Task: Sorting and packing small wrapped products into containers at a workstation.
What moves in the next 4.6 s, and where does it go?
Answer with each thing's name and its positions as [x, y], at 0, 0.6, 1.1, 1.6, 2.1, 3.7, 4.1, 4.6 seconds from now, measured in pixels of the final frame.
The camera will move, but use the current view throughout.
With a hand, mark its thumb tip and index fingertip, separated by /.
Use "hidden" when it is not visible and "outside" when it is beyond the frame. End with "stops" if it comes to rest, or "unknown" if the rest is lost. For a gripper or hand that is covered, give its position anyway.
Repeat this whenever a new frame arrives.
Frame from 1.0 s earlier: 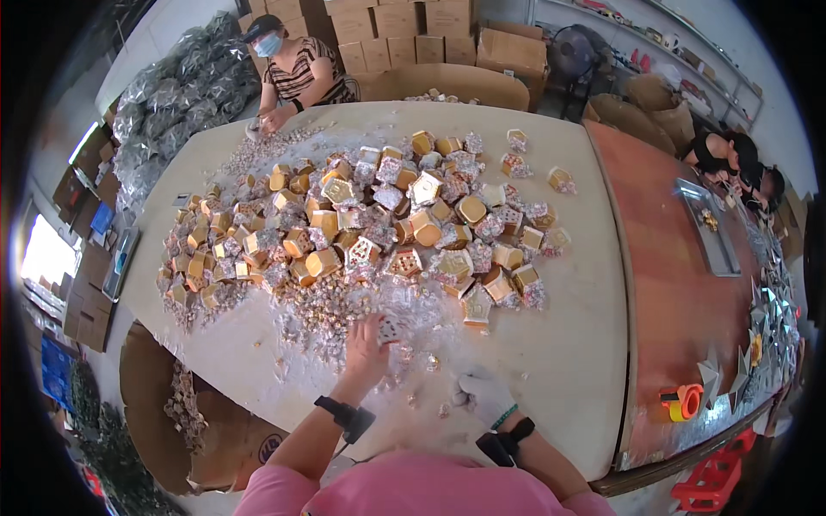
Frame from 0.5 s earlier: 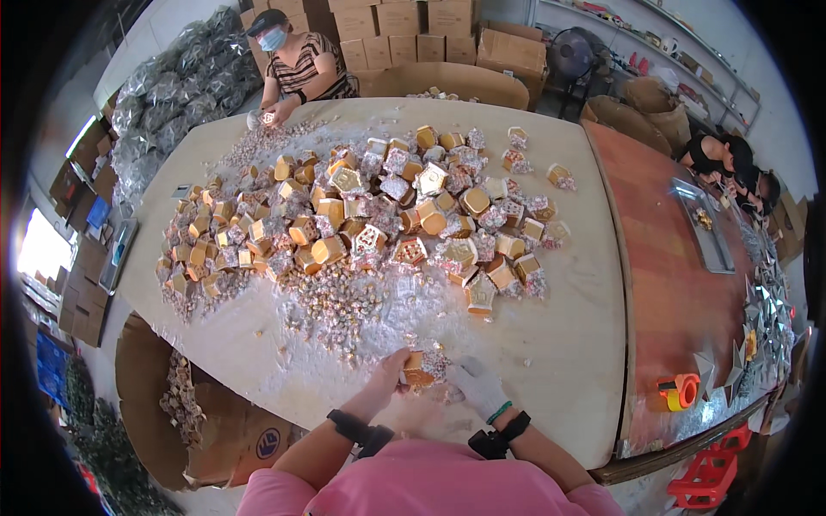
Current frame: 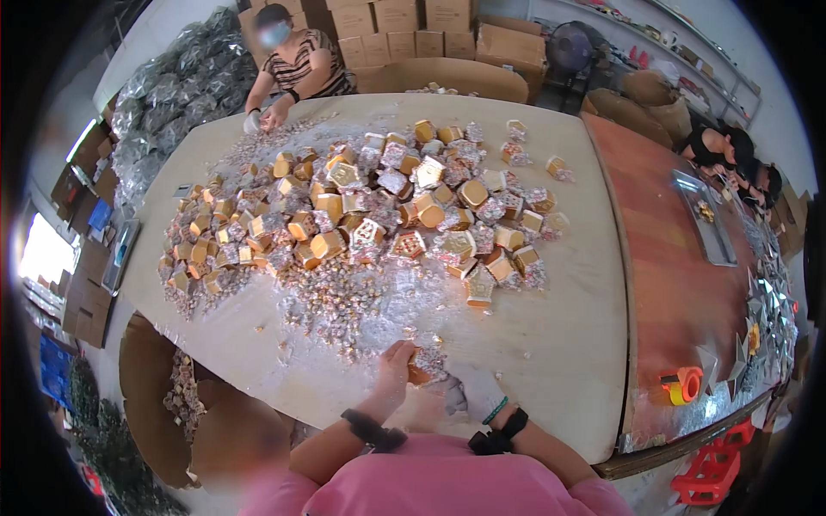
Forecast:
wrapped gingerbread house ornament: [425, 365] [431, 346] [429, 357] [427, 368] [427, 368] hidden hidden hidden
wrapped gold house ornament with white trim: [479, 286] [479, 286] [481, 279] [461, 320] [434, 372] hidden hidden hidden
left hand: [410, 344]/[419, 351] [415, 332]/[426, 331] [496, 299]/[456, 282] [449, 340]/[440, 317] [431, 385]/[431, 362] [287, 364]/[262, 350] [351, 316]/[334, 295] [401, 403]/[407, 369]
right hand: [451, 363]/[448, 381] [477, 343]/[472, 354] [501, 360]/[498, 369] [497, 346]/[495, 356] [469, 370]/[468, 376] [429, 462]/[428, 458] [408, 351]/[406, 349] [443, 343]/[454, 328]

